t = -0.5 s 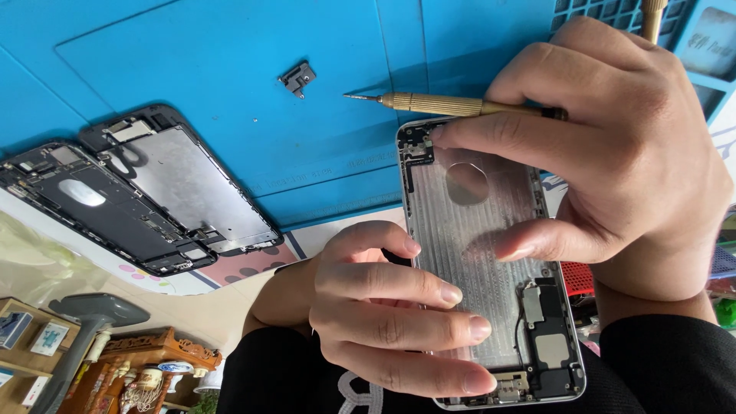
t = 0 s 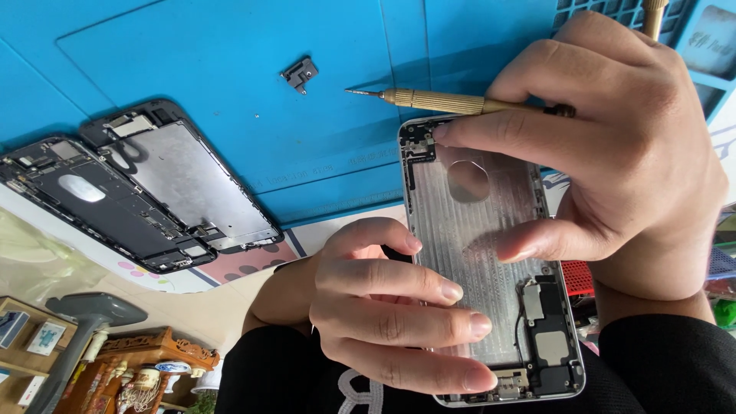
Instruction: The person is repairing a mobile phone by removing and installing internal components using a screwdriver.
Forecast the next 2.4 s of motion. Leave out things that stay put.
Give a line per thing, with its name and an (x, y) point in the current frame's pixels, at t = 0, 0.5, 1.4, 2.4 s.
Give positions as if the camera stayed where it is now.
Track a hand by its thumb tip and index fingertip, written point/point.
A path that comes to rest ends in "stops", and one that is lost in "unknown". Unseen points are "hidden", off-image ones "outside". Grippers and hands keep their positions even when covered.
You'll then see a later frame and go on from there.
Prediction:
gold precision screwdriver: (462, 103) (463, 87) hidden (581, 135)
silver phone back housing: (491, 255) (490, 258) (471, 316) (478, 308)
left hand: (472, 364)/(486, 387) (473, 354)/(485, 388) (458, 375)/(489, 396) (456, 372)/(485, 374)
right hand: (492, 274)/(463, 134) (484, 253)/(461, 124) unknown

